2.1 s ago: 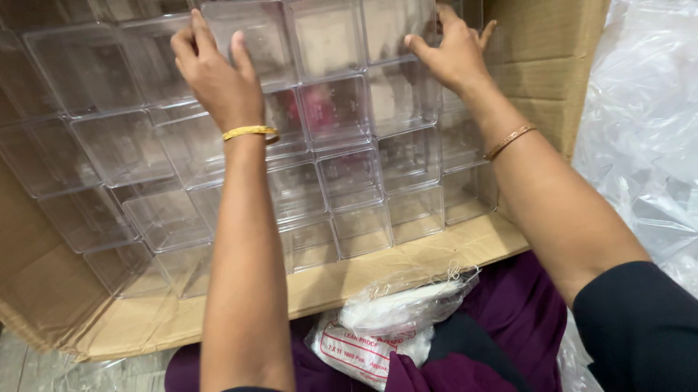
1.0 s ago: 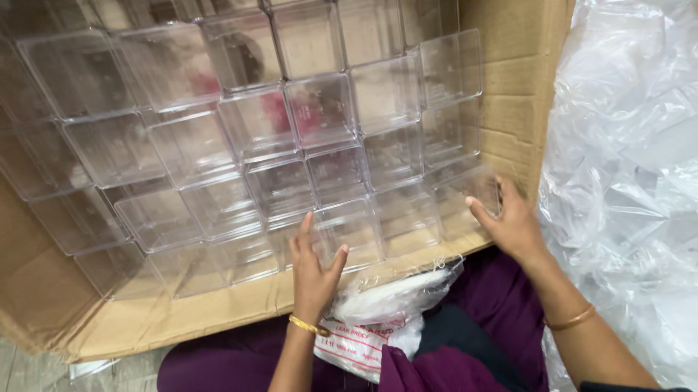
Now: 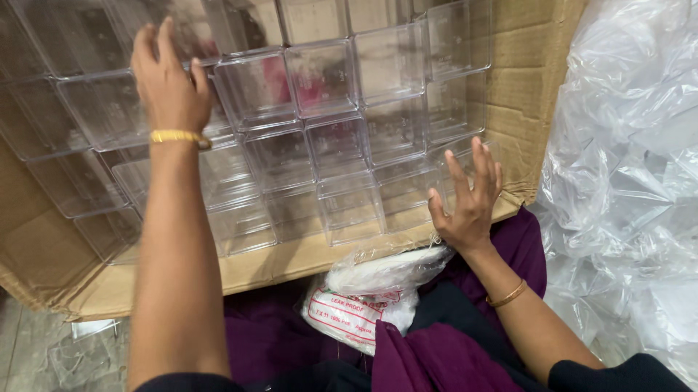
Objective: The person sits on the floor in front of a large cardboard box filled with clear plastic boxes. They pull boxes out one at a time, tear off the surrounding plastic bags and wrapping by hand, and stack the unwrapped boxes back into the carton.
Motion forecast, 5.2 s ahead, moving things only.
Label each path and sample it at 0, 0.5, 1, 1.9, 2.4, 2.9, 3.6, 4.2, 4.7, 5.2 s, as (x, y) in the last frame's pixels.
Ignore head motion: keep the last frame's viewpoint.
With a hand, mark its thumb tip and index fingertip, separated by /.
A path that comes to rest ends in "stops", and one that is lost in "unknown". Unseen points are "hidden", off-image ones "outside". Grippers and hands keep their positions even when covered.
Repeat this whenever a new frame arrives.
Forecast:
left hand: (198, 68)/(172, 22) (219, 37)/outside (198, 35)/outside (302, 224)/(266, 192) (300, 224)/(264, 191) (298, 224)/(265, 193) (299, 223)/(265, 194) (299, 223)/(266, 193) stops
right hand: (431, 193)/(449, 152) (436, 193)/(457, 154) (438, 191)/(459, 154) (439, 180)/(449, 148) stops

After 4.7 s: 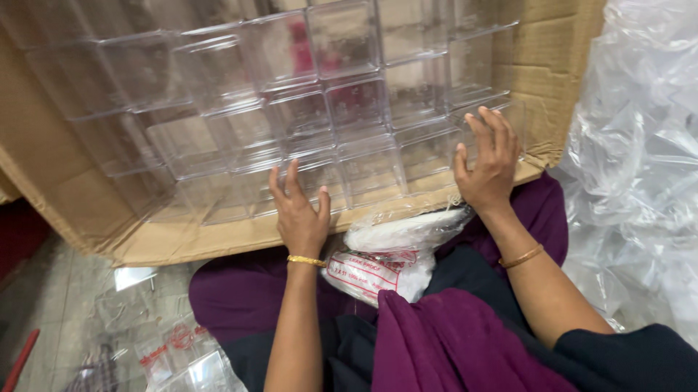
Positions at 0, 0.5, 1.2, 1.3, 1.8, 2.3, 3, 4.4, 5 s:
clear plastic box: (216, 74) (216, 74) (216, 74) (216, 74) (215, 83) (219, 74) (207, 58) (217, 143) (222, 150)
clear plastic box: (280, 52) (280, 52) (280, 52) (280, 52) (280, 52) (284, 57) (281, 60) (287, 131) (288, 131)
clear plastic box: (345, 38) (345, 38) (345, 38) (345, 38) (345, 38) (350, 40) (352, 43) (354, 115) (356, 115)
clear plastic box: (412, 27) (412, 27) (412, 27) (412, 27) (412, 27) (420, 27) (423, 25) (424, 100) (423, 97)
clear plastic box: (483, 14) (483, 14) (483, 14) (483, 14) (483, 12) (491, 2) outside (496, 73) (494, 72)
left hand: (323, 189)/(293, 159) (325, 189)/(295, 158) (265, 99)/(229, 74) (263, 92)/(223, 69) (220, 97)/(172, 80) (219, 98)/(185, 80) (222, 59)/(164, 44) (262, 142)/(197, 123) (284, 154)/(242, 133)
right hand: (461, 148)/(470, 117) (463, 146)/(471, 115) (492, 60)/(524, 20) (486, 50)/(529, 5) (485, 32)/outside (486, 14)/outside (481, 15)/outside (464, 118)/(500, 74) (444, 148)/(470, 102)

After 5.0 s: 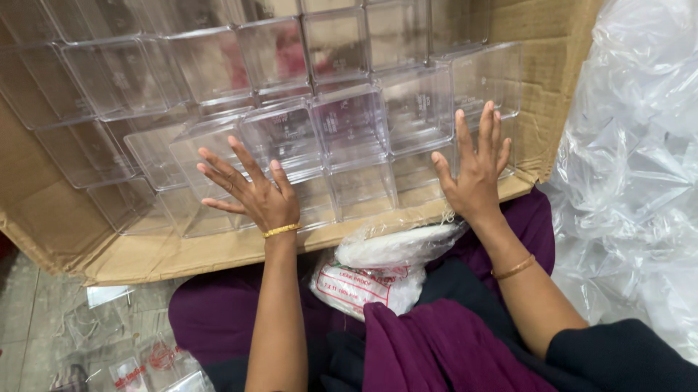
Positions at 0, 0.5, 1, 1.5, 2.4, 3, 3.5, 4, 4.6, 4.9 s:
left hand: (274, 161)/(231, 140) (271, 156)/(229, 134) (273, 156)/(232, 134) (272, 155)/(231, 133) (286, 172)/(251, 139) (291, 182)/(274, 152) stops
right hand: (434, 157)/(460, 113) (433, 153)/(457, 108) (445, 205)/(444, 194) (418, 248)/(411, 235) (407, 239)/(405, 226) (416, 245)/(406, 236) (401, 248)/(398, 235) (400, 247)/(401, 234) (401, 249)/(401, 239) (402, 249)/(403, 241)

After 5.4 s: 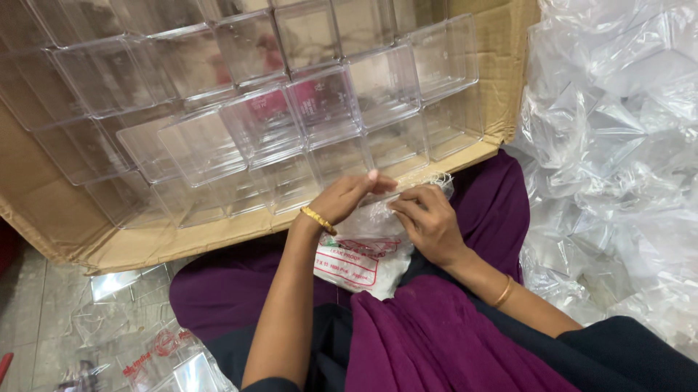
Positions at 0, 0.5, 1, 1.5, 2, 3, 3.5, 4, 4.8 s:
thin clear plastic bag: (376, 213) (384, 212) (392, 176) (331, 111) (360, 151) (380, 158) (379, 160) (374, 157) (246, 152)
left hand: (376, 173)/(392, 184) (377, 180)/(392, 189) (371, 170)/(380, 181) (327, 128)/(327, 110) (353, 162)/(353, 129) (364, 173)/(361, 143) (362, 174)/(359, 143) (354, 170)/(346, 139) (225, 152)/(220, 128)
right hand: (395, 211)/(394, 204) (390, 232)/(390, 217) (421, 149)/(425, 143) (420, 179)/(418, 172) (402, 211)/(401, 200) (420, 163)/(418, 160) (689, 54)/(671, 71) (549, 165)/(565, 124) (521, 155)/(530, 117)

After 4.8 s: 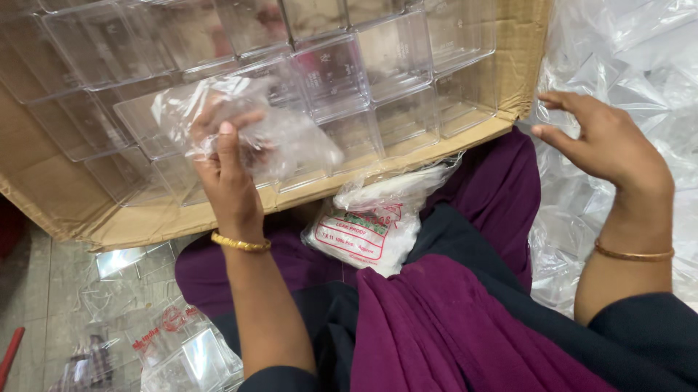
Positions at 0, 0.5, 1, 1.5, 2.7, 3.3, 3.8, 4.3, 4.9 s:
clear plastic box: (332, 78) (332, 78) (332, 78) (332, 78) (332, 78) hidden hidden (318, 74) (313, 76)
clear plastic box: (395, 56) (395, 56) (395, 56) (395, 56) (395, 56) (381, 63) (364, 73) (583, 40) (596, 75)
thin clear plastic bag: (249, 125) (295, 184) (321, 218) (329, 199) (406, 104) (388, 88) (365, 115) (579, 46) (592, 84)
left hand: (227, 124)/(221, 100) (283, 143)/(304, 131) (314, 157)/(305, 134) (303, 143)/(303, 124) (348, 64)/(358, 37) (314, 36)/(330, 35) (318, 35)/(314, 54) (361, 85)/(361, 80) (357, 117)/(363, 87)
right hand: (533, 132)/(545, 93) (384, 110)/(371, 74) (329, 140)/(326, 141) (347, 134)/(344, 131) (445, 41)/(424, 15) (412, 24)/(401, 15) (398, 35)/(359, 57) (632, 62)/(607, 49) (402, 186)/(394, 174)

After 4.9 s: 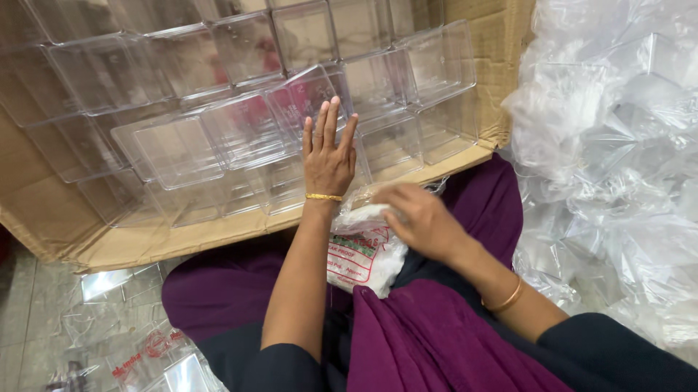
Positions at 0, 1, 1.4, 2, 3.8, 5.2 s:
thin clear plastic bag: hidden (388, 215) (387, 213) (387, 216) (422, 52) (378, 168)
left hand: (349, 142)/(355, 114) (351, 141)/(356, 117) (351, 140)/(355, 116) (353, 136)/(356, 111) (344, 74)/(402, 107) (376, 74)/(379, 73)
right hand: (392, 208)/(383, 196) (396, 223)/(386, 205) (389, 211)/(390, 203) (398, 207)/(401, 198) (450, 59)/(474, 36) (401, 83)/(404, 82)

